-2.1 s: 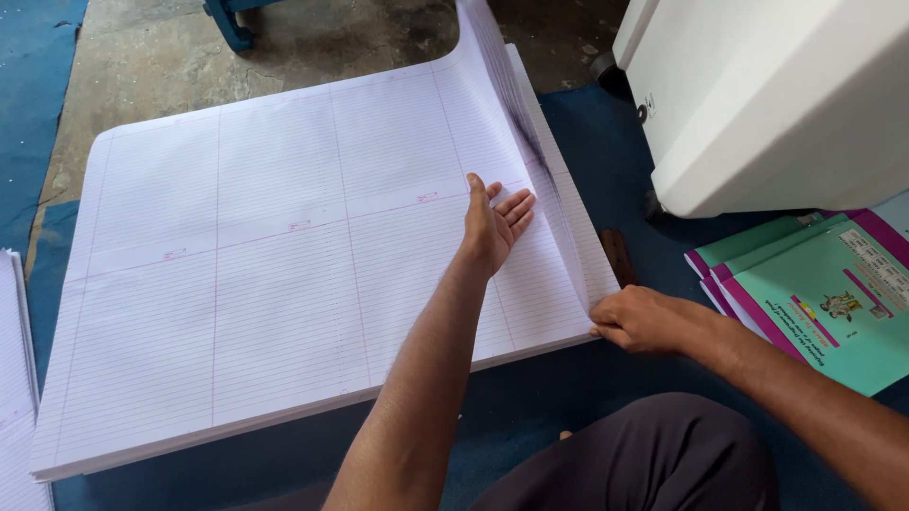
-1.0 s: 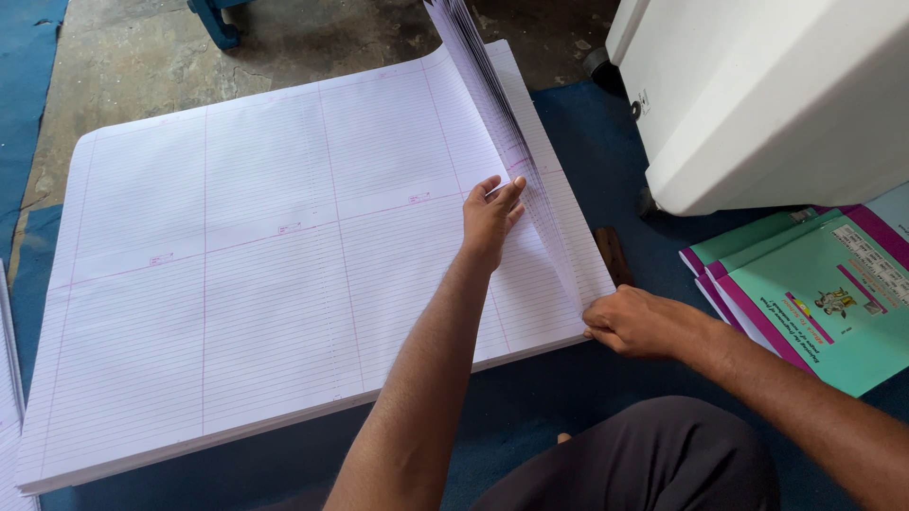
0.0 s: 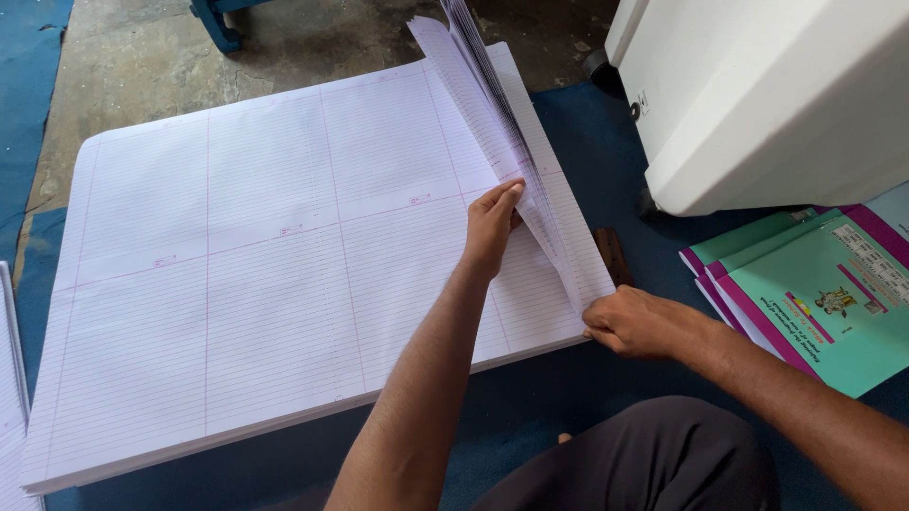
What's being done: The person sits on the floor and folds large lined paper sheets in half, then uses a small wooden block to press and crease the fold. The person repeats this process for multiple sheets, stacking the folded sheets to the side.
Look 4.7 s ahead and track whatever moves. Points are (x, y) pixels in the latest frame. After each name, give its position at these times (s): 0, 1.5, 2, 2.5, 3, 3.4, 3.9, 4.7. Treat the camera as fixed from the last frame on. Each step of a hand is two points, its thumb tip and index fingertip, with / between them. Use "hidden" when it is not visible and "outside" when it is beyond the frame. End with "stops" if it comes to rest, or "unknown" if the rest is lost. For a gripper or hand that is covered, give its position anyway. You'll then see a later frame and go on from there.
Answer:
right hand: (586, 334)/(611, 345) (584, 333)/(611, 344) (584, 333)/(610, 345) (583, 334)/(608, 344) (584, 334)/(611, 345) (583, 334)/(608, 344) (582, 336)/(608, 345) (585, 330)/(624, 330)

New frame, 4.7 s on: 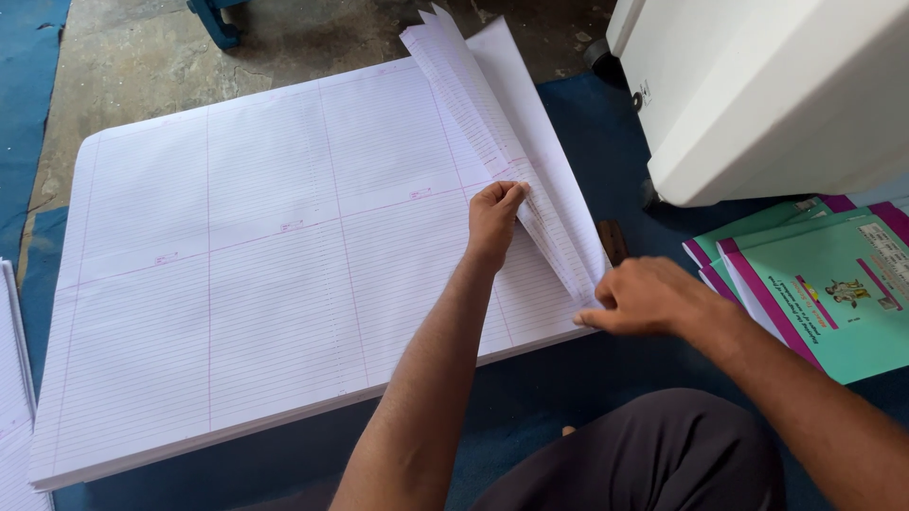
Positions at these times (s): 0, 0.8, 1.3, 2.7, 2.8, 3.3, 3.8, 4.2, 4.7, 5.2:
bunch of large lined paper sheets: (330, 223) (330, 222) (332, 222) (324, 231) (325, 232) (337, 231) (316, 231) (260, 244) (228, 252) (211, 251)
left hand: (527, 185)/(531, 195) (521, 179)/(527, 195) (490, 170)/(492, 158) (503, 173)/(498, 181) (489, 178)/(487, 187) (393, 213)/(391, 222) (290, 241)/(289, 247) (214, 266)/(213, 271) (153, 279)/(151, 283) (112, 285)/(106, 290)
right hand: (587, 323)/(627, 322) (576, 210)/(569, 225) (596, 195)/(581, 214) (505, 226)/(521, 235) (491, 232)/(514, 245) (480, 257)/(489, 254) (437, 269)/(452, 256) (363, 289)/(395, 241) (332, 297)/(357, 236) (307, 298)/(326, 239)

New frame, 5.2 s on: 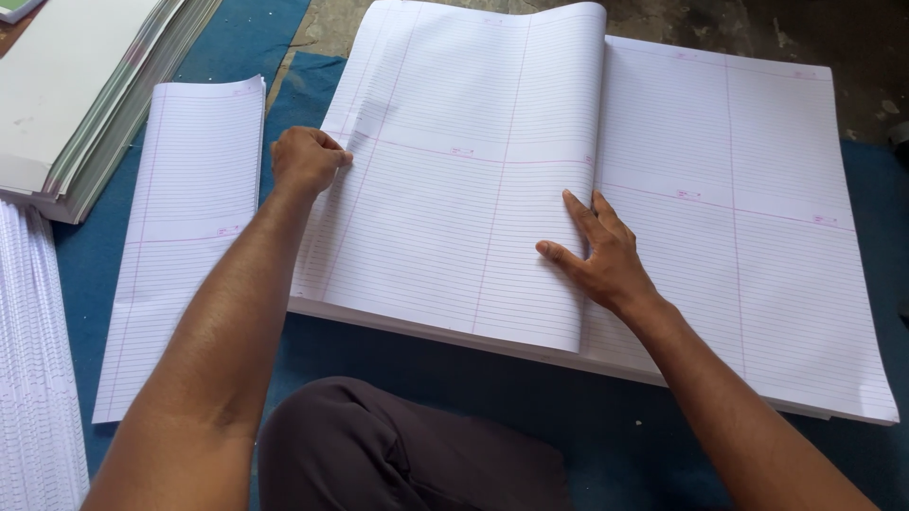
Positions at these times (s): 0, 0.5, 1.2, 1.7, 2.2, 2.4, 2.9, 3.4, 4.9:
bunch of large lined paper sheets: (457, 163) (448, 158) (440, 158) (438, 154) (436, 154) (437, 155) (446, 162) stops
left hand: (352, 155)/(343, 157) (327, 152)/(319, 154) (316, 148)/(309, 153) (315, 150)/(310, 154) (309, 150)/(308, 153) (311, 152)/(310, 155) (463, 190)/(451, 159) (485, 220)/(486, 167) (480, 225)/(481, 169)
right hand: (538, 249)/(567, 199) (523, 239)/(550, 193) (516, 237)/(543, 195) (545, 183)/(567, 152) (529, 202)/(557, 159) (520, 202)/(540, 166) (524, 209)/(560, 159) (527, 203)/(574, 163) (851, 335)/(871, 347)

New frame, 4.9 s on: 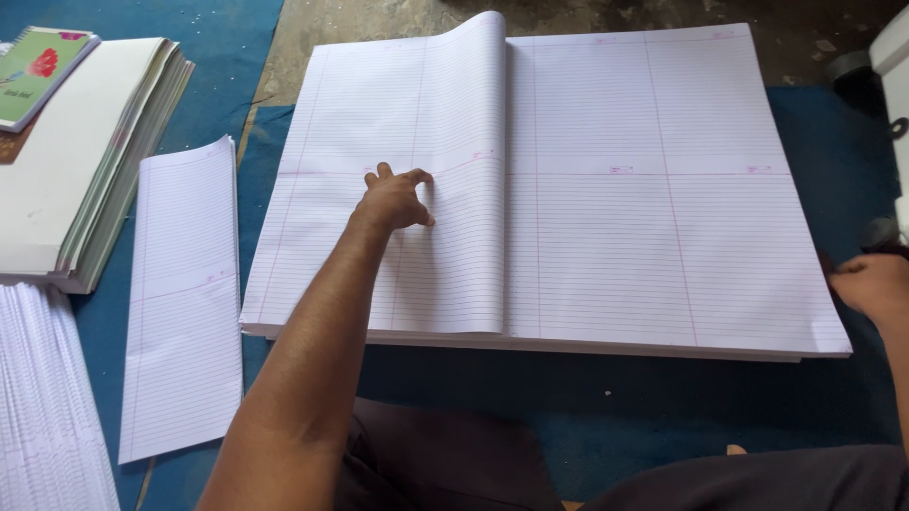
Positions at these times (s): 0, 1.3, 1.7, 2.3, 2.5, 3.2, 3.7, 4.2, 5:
small brown wooden block: hidden (565, 232) (486, 263) (500, 270) (501, 259) (501, 203) (505, 163) (507, 130) (514, 74)
left hand: (433, 227)/(428, 178) (433, 231)/(426, 181) (432, 230)/(426, 180) (431, 230)/(427, 173) (431, 230)/(428, 171) (431, 229)/(426, 169) (434, 229)/(422, 167) (434, 229)/(418, 159) (435, 229)/(419, 158)
right hand: (818, 265)/(839, 274) (583, 244)/(565, 208) (508, 275)/(481, 242) (529, 281)/(498, 253) (531, 271)/(499, 243) (527, 214)/(503, 188) (526, 177)/(511, 149) (524, 142)/(515, 115) (529, 94)/(525, 58)

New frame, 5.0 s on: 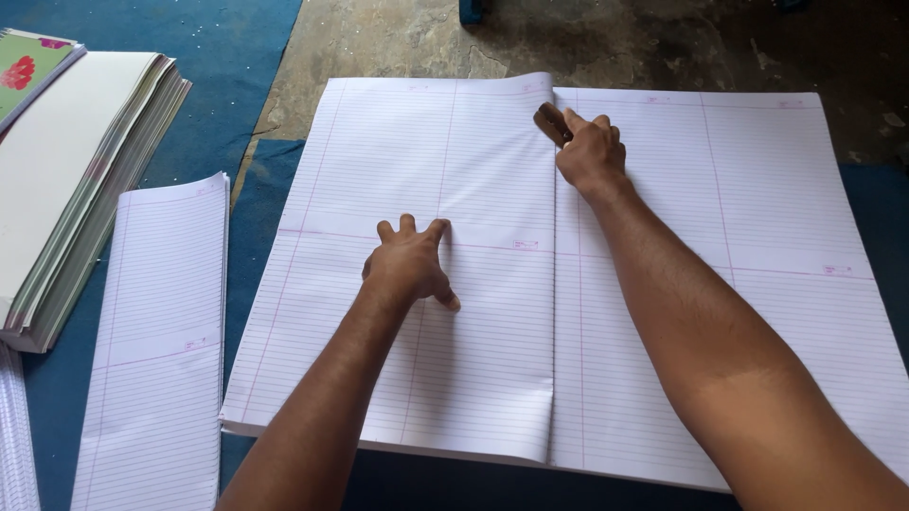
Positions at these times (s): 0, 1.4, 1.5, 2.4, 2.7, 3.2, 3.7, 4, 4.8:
small brown wooden block: (555, 128) (560, 127) (559, 137) (566, 232) (563, 269) (548, 343) (547, 423) (554, 470) (566, 507)
left hand: (457, 312)/(443, 221) (458, 312)/(442, 223) (456, 311)/(442, 223) (458, 309)/(441, 240) (452, 309)/(443, 257) (442, 312)/(454, 262) stops
right hand: (571, 153)/(569, 111) (577, 148)/(574, 111) (577, 160)/(575, 124) (577, 238)/(571, 201) (572, 268)/(563, 229) (560, 328)/(542, 288) (565, 394)/(535, 355) (570, 429)/(536, 394) (577, 466)/(541, 421)

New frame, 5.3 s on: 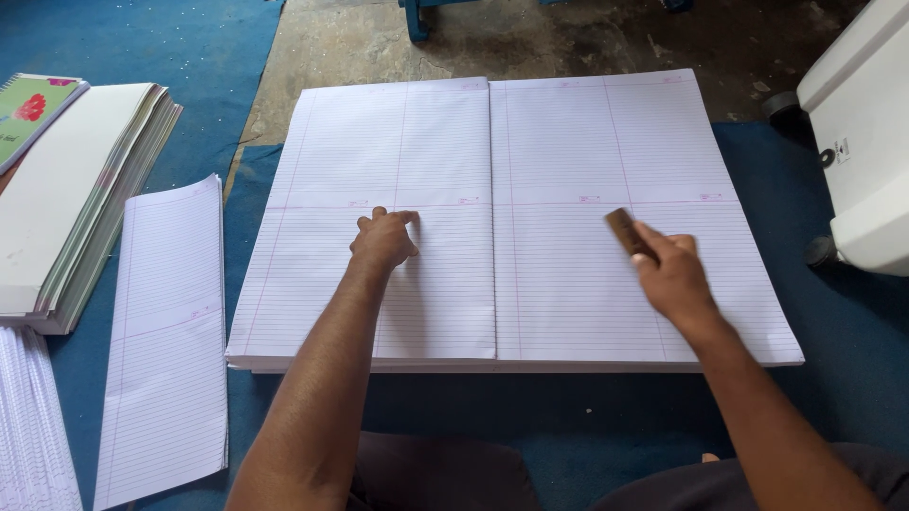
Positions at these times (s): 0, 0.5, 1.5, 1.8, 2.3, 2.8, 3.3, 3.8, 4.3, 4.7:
bunch of large lined paper sheets: (378, 213) (378, 212) (383, 214) (381, 213) (394, 213) (454, 212) (511, 217) (501, 218) (481, 219) (472, 216)
small brown wooden block: (631, 238) (694, 243) (706, 266) stops
left hand: (414, 257)/(415, 218) (414, 257)/(416, 217) (415, 253)/(414, 217) (422, 252)/(409, 219) (343, 246)/(321, 233) (341, 249)/(330, 254) (383, 256)/(380, 254) (394, 251)/(391, 248) stops
right hand: (636, 258)/(641, 224) (697, 265)/(706, 246) (492, 242)/(510, 231) (484, 231)/(494, 246) (505, 221)/(504, 233) (564, 223)/(563, 236) (612, 220)/(614, 229) (541, 217)/(561, 225) (534, 246)/(568, 212) (498, 249)/(527, 210)

